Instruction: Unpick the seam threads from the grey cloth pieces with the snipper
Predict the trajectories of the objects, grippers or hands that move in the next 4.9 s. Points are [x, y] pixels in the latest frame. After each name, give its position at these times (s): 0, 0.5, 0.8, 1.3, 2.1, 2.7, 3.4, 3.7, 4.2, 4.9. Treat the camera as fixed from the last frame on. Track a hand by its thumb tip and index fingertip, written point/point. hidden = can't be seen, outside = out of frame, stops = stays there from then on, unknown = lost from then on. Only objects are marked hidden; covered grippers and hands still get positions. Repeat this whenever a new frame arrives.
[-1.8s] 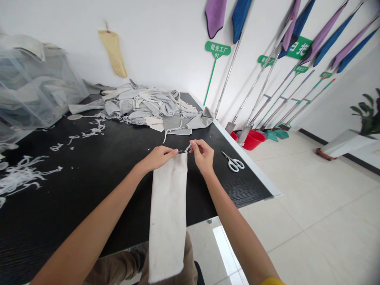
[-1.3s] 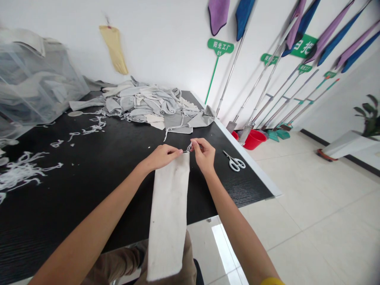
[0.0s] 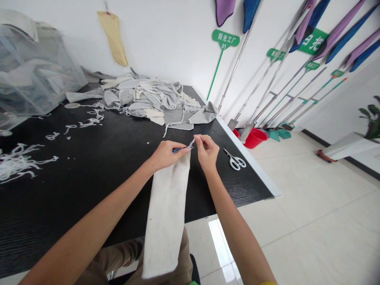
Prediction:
blue thread snipper: [179, 149] [179, 149] [180, 150] [179, 150] [141, 171] [98, 211] [96, 208] [95, 210] [91, 211] [191, 213]
white seam thread loop: [192, 142] [192, 143] [192, 143] [192, 141] [187, 143] [121, 136] outside hidden hidden hidden
left hand: [188, 150]/[189, 150] [186, 149]/[188, 150] [187, 150]/[189, 150] [187, 150]/[188, 151] [145, 171]/[148, 169] [97, 209]/[110, 198] [95, 208]/[109, 198] [95, 209]/[109, 198] [91, 209]/[105, 198] [175, 238]/[185, 204]
right hand: [198, 137]/[193, 138] [198, 137]/[194, 137] [198, 137]/[194, 138] [199, 137]/[195, 137] [193, 139]/[191, 140] [118, 127]/[122, 130] outside [6, 157]/outside outside [181, 211]/[167, 204]

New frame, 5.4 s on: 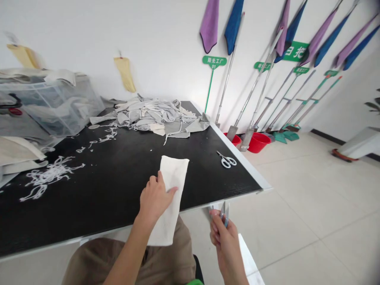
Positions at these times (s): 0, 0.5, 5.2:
blue thread snipper: [224, 215] [196, 218] hidden
left hand: [174, 186]/[161, 173] [175, 179]/[177, 182] unknown
right hand: [213, 210]/[211, 214] [183, 214]/[182, 212] [164, 120]/[165, 115]

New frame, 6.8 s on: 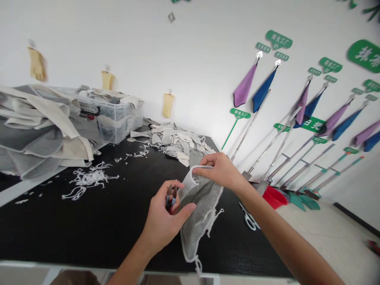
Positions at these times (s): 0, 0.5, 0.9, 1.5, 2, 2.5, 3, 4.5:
blue thread snipper: [171, 198] [160, 201] [173, 230] [161, 209] [150, 203] [150, 205] [152, 205] [139, 223]
grey cloth piece with white seams: [199, 207] [194, 221] [197, 225] [198, 224] [194, 224] [191, 231] [189, 231] [175, 243]
left hand: [191, 201]/[182, 189] [171, 190]/[172, 190] [185, 216]/[179, 201] [171, 204]/[173, 204] [167, 201]/[168, 198] [167, 204]/[168, 204] [168, 205]/[169, 206] [158, 212]/[161, 219]
right hand: [192, 169]/[201, 173] [182, 189]/[192, 191] [183, 186]/[191, 194] [186, 194]/[195, 198] [188, 198]/[193, 199] [179, 202]/[178, 197] [176, 198]/[171, 192] [168, 209]/[164, 199]

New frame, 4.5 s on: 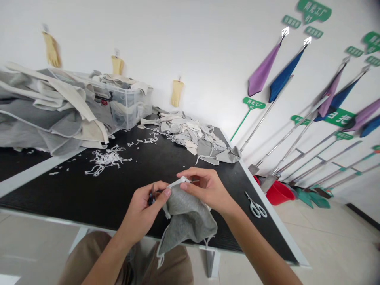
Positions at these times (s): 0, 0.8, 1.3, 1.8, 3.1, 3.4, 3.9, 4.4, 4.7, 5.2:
blue thread snipper: [153, 196] [160, 193] [165, 195] [170, 257] [180, 275] [184, 272] [189, 274] [193, 268] stops
grey cloth piece with white seams: [186, 215] [186, 215] [184, 214] [187, 213] [182, 220] [183, 222] stops
left hand: [170, 189]/[172, 196] [175, 187]/[177, 191] [175, 190]/[180, 188] [180, 241]/[188, 230] [179, 259]/[192, 275] [184, 259]/[193, 271] [185, 273]/[191, 271] [192, 267]/[197, 259] [192, 267]/[199, 261] [194, 264]/[202, 266]
right hand: [180, 186]/[176, 177] [194, 183]/[188, 182] [202, 184]/[199, 187] [205, 205]/[203, 210] [202, 241]/[199, 248] [205, 252]/[202, 257] [204, 265]/[200, 271] stops

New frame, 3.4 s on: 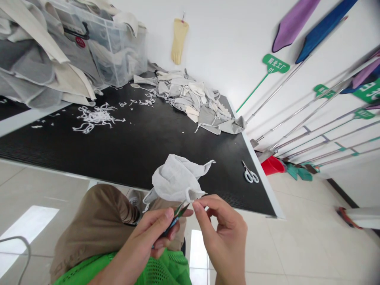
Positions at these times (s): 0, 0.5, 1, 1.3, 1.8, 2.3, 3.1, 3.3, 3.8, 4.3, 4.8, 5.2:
blue thread snipper: [175, 219] [179, 221] [183, 217] [183, 216] [184, 215] [183, 215] [183, 222] [183, 223] [185, 225] [186, 228] [183, 225] [181, 221]
short white seam thread: hidden hidden hidden hidden hidden hidden hidden hidden [191, 222] [191, 225] [189, 228] [204, 224]
left hand: [174, 209]/[184, 219] [175, 221]/[182, 219] [182, 217]/[189, 210] [183, 217]/[190, 212] [184, 214]/[192, 216] [185, 217]/[192, 214] [185, 223]/[190, 218] [186, 226]/[190, 218] [189, 228]/[195, 226] [191, 228]/[195, 232] [187, 225]/[194, 230] [179, 223]/[183, 222]
right hand: [196, 206]/[193, 210] [194, 215]/[190, 220] [191, 217]/[190, 220] [192, 218]/[189, 219] [192, 216]/[190, 220] [193, 217]/[191, 222] [194, 221]/[191, 228] [193, 225]/[192, 230] [192, 230]/[191, 232] [192, 235]/[190, 235] [190, 235]/[188, 239] [204, 229]/[204, 232]

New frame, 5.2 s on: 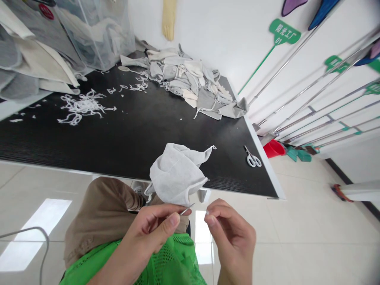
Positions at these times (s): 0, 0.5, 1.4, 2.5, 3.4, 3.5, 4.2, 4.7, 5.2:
blue thread snipper: [183, 211] [154, 192] [157, 159] [161, 156] [155, 158] [154, 158] [155, 189] [156, 209] [129, 220]
grey cloth piece with white seams: [177, 173] [180, 168] [178, 158] [174, 161] [177, 158] [176, 157] [172, 159] stops
short white seam thread: [207, 213] [207, 194] [215, 140] [84, 98] hidden hidden hidden hidden hidden
long white seam thread: hidden hidden [200, 181] [200, 181] [200, 181] [200, 181] [207, 186] [217, 180] [140, 100]
left hand: [180, 214]/[186, 211] [161, 191]/[158, 166] [151, 158]/[163, 154] [151, 160]/[161, 154] [151, 160]/[161, 154] [152, 161]/[161, 153] [165, 191]/[167, 179] [168, 207]/[170, 195] [137, 219]/[146, 213]
right hand: [208, 217]/[208, 221] [206, 197]/[205, 203] [215, 141]/[213, 146] [93, 98]/[86, 100] [199, 191]/[205, 176] [195, 188]/[200, 175] [215, 182]/[210, 187] [222, 176]/[220, 174] [139, 90]/[137, 92]

